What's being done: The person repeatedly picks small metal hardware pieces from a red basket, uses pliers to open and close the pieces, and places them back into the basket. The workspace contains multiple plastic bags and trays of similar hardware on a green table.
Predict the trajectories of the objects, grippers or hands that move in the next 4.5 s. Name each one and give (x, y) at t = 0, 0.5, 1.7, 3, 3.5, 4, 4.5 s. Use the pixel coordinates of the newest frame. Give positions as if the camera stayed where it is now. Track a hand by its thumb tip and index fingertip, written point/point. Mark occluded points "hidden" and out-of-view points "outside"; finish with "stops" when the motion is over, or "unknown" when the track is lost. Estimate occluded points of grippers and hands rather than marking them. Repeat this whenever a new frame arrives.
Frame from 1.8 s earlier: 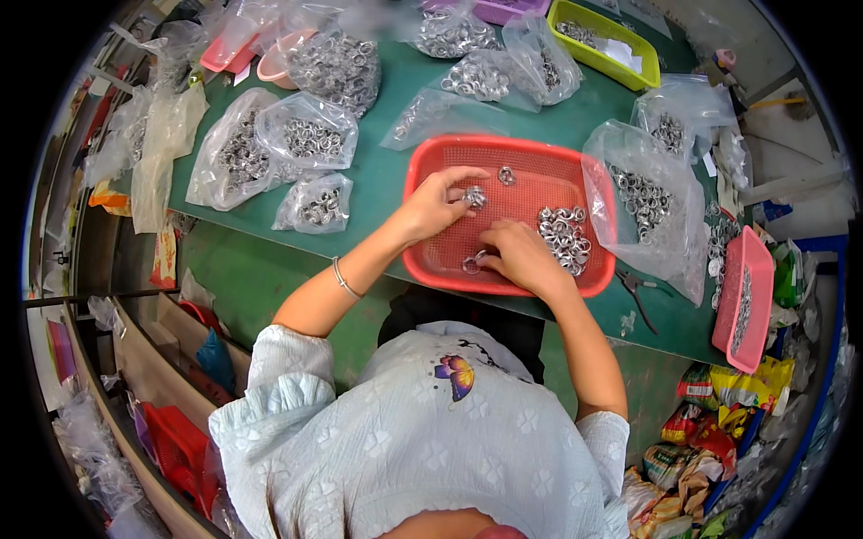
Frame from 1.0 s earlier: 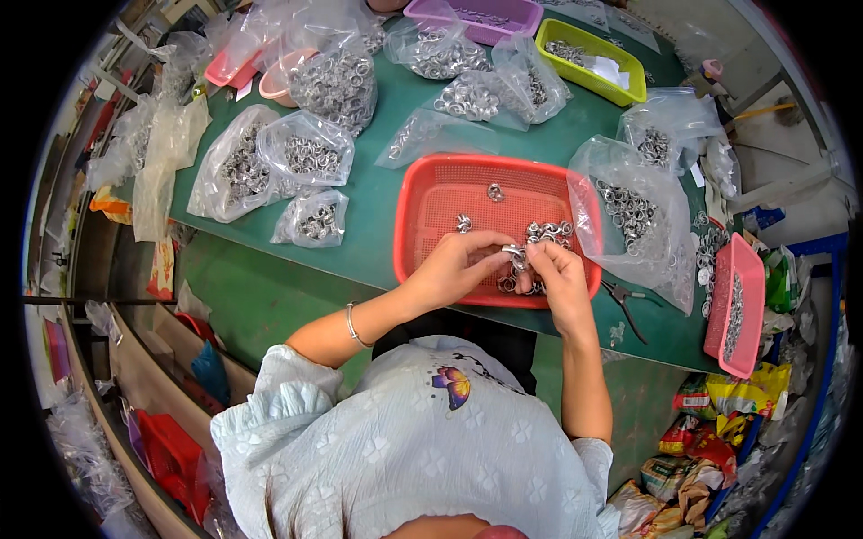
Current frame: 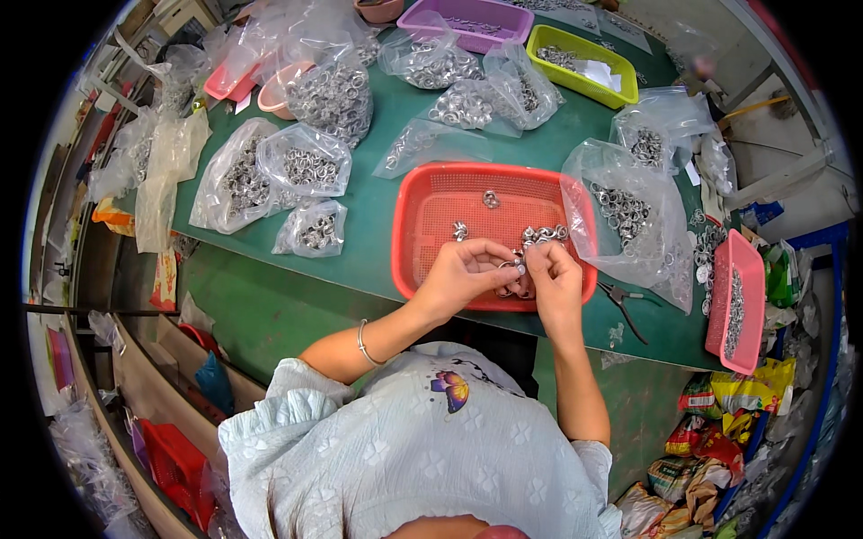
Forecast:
small cluster of silver rings: (514, 263) (523, 262) (528, 272) (535, 273) (536, 274) (509, 265) (498, 247)
left hand: (508, 275)/(512, 262) (511, 273)/(515, 261) (515, 281)/(524, 258) (518, 269)/(525, 269) (520, 273)/(527, 278) (502, 258)/(517, 260) (483, 235)/(504, 237)
right hand: (528, 247)/(522, 262) (533, 268)/(534, 252) (533, 285)/(528, 281) (542, 275)/(539, 273) (537, 279)/(533, 262) (570, 264)/(560, 242) (540, 271)/(535, 249)

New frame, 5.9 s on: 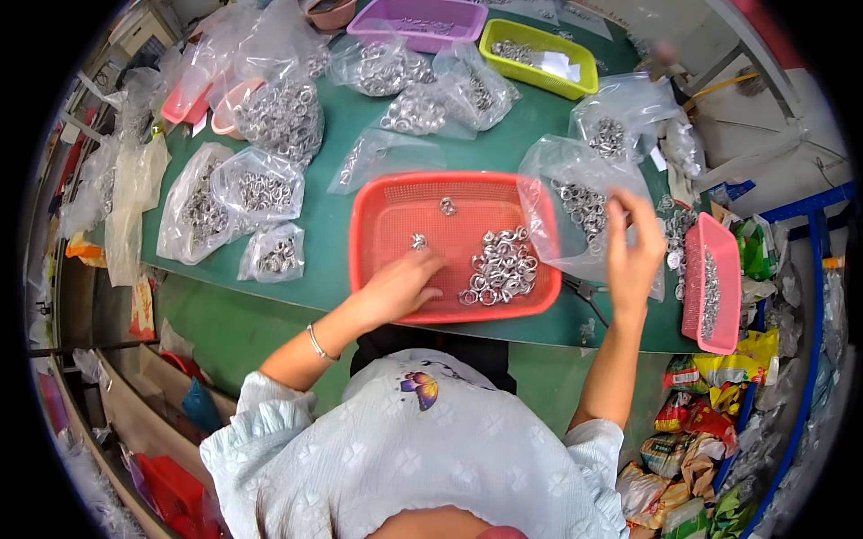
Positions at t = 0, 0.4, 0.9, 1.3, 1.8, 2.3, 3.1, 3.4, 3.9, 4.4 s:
tangled cluster of silver rings: (418, 241) (416, 231) (459, 258) (467, 271) (473, 268) (476, 277) stops
left hand: (436, 290)/(444, 260) (414, 243)/(427, 217) (450, 253)/(457, 233) (465, 282)/(472, 253) (459, 267)/(469, 245) (466, 278)/(474, 259) (451, 271)/(453, 251) (451, 279)/(456, 267) (460, 286)/(459, 275) (460, 280)/(458, 271)
right hand: (608, 207)/(611, 193) (496, 277)/(495, 259) (462, 272)/(470, 241) (477, 277)/(481, 252) (485, 273)/(485, 250) (506, 260)/(485, 263) (490, 271)/(482, 262) (494, 268)/(484, 261) (488, 273)/(484, 253) (481, 280)/(477, 266)

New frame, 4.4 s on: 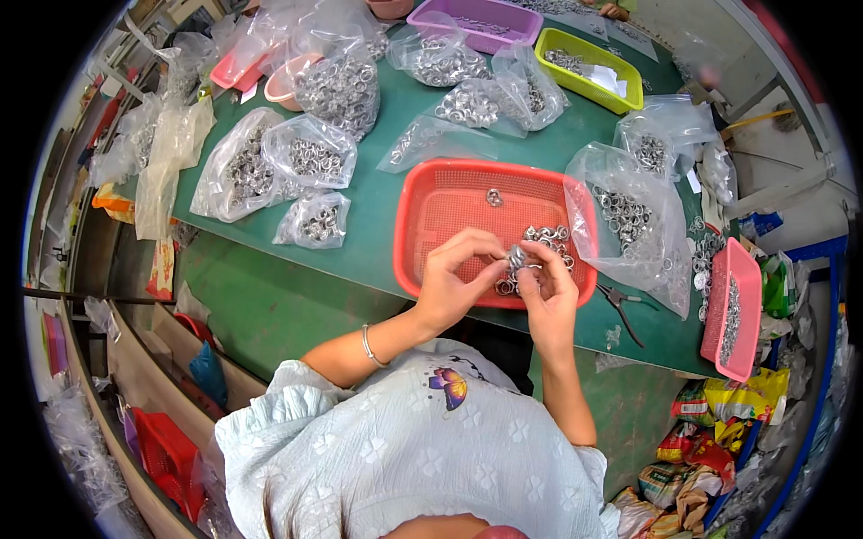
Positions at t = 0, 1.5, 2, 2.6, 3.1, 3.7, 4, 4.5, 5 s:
dark-handled pliers: (618, 302) hidden (614, 299) (623, 302) (573, 326) (547, 315) (548, 317) stops
tangled cluster of silver rings: (518, 259) (518, 277) (512, 254) (515, 257) (523, 275) (529, 284) (529, 296) (535, 308) (530, 310)
left hand: (502, 266)/(502, 256) (513, 287)/(520, 246) (505, 259)/(512, 247) (510, 269)/(517, 250) (527, 289)/(537, 266) (528, 298)/(540, 272) (532, 310)/(546, 275) (537, 325)/(556, 299) (532, 329)/(553, 304)
right hand: (523, 268)/(519, 254) (527, 280)/(525, 267) (622, 312)/(636, 296) (623, 316)/(634, 298) (561, 340)/(577, 307) (536, 334)/(555, 306) (539, 330)/(558, 300) (555, 327)/(562, 298) (556, 320)/(560, 304)

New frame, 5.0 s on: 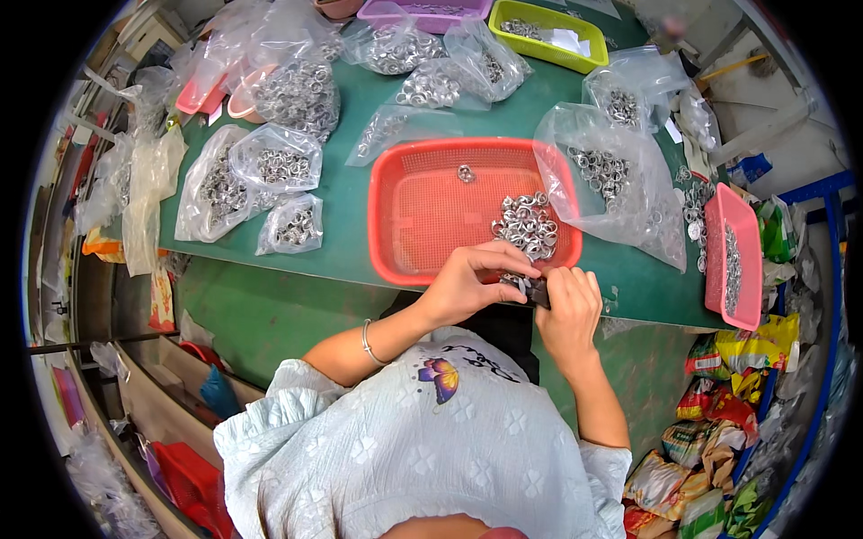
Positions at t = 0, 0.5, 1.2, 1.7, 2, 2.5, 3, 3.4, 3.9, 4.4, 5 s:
dark-handled pliers: (538, 291) (536, 288) (539, 281) (543, 277) (542, 271) (585, 263) (612, 253) (616, 260) stops
tangled cluster of silver rings: (515, 282) (512, 278) (513, 270) (515, 263) (514, 258) (491, 219) (486, 216) (507, 246) (503, 254) (504, 255) (496, 248)
left hand: (520, 301)/(537, 272) (517, 301)/(531, 271) (520, 297)/(534, 265) (530, 294)/(543, 261) (530, 289)/(541, 256) (498, 244)/(502, 210) (494, 236)/(499, 206) (509, 264)/(519, 233) (507, 277)/(520, 240) (503, 276)/(504, 241) (494, 263)/(498, 235)
right hand: (546, 289)/(546, 271) (550, 284)/(546, 270) (555, 280)/(551, 268) (556, 271)/(558, 269) (555, 267)/(557, 265) (588, 266)/(597, 261) (609, 262)/(623, 243) (529, 245)/(513, 230) (518, 252)/(518, 231) (522, 254)/(525, 240) (517, 257)/(507, 243)

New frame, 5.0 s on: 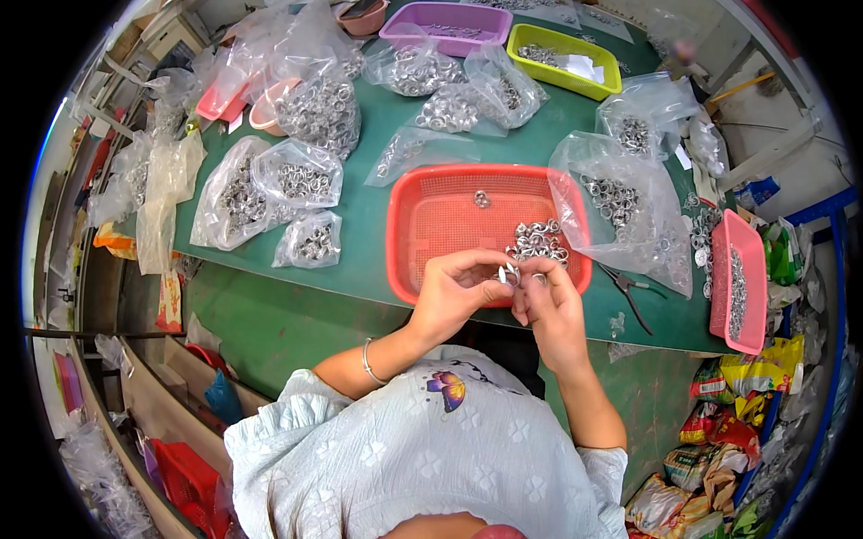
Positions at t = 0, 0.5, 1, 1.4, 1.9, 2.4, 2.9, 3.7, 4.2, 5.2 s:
left hand: (507, 288)/(512, 261) (510, 294)/(517, 266) (507, 308)/(513, 278) (500, 288)/(509, 266) (497, 292)/(509, 270) (497, 297)/(504, 267) (502, 298)/(511, 267) (486, 291)/(486, 278) (489, 295)/(485, 286) (485, 261)/(493, 263)
right hand: (529, 283)/(520, 269) (523, 284)/(522, 279) (526, 292)/(529, 287) (539, 277)/(527, 271) (506, 293)/(504, 287) (514, 293)/(516, 289) (516, 294)/(519, 290) (514, 289)/(516, 283) (512, 290)/(514, 272) (513, 287)/(524, 259)

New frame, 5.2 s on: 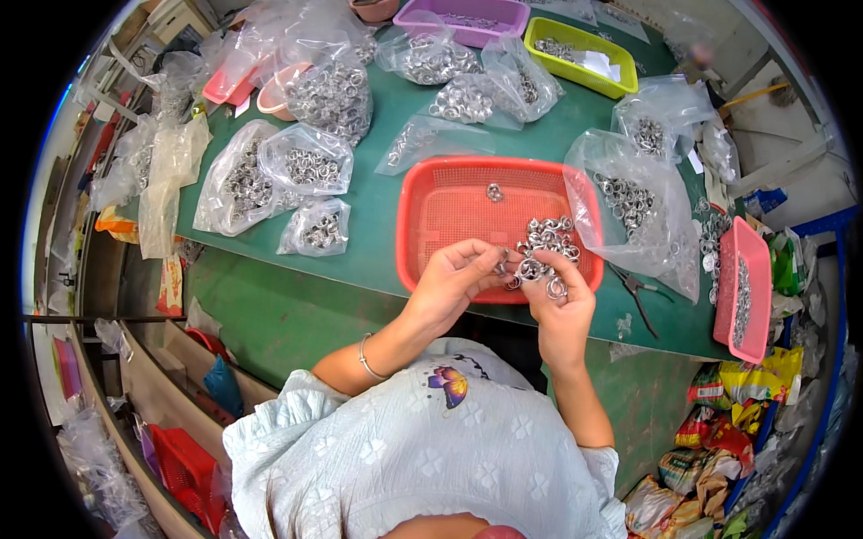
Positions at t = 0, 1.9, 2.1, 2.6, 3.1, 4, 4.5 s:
tangled cluster of silver rings: (529, 271) (509, 254) (514, 256) (544, 285) (515, 275) (515, 278) (517, 301)
left hand: (498, 257)/(506, 260) (490, 248)/(516, 252) (492, 254)/(515, 260) (496, 271)/(496, 269) (500, 281)/(500, 286) (498, 272)/(506, 275) (507, 294)/(514, 296)
right hand: (525, 284)/(537, 256) (508, 266)/(510, 261) (522, 264)/(525, 264) (519, 273)/(526, 269) (518, 273)/(527, 267) (501, 291)/(495, 258) (496, 318)/(494, 284)

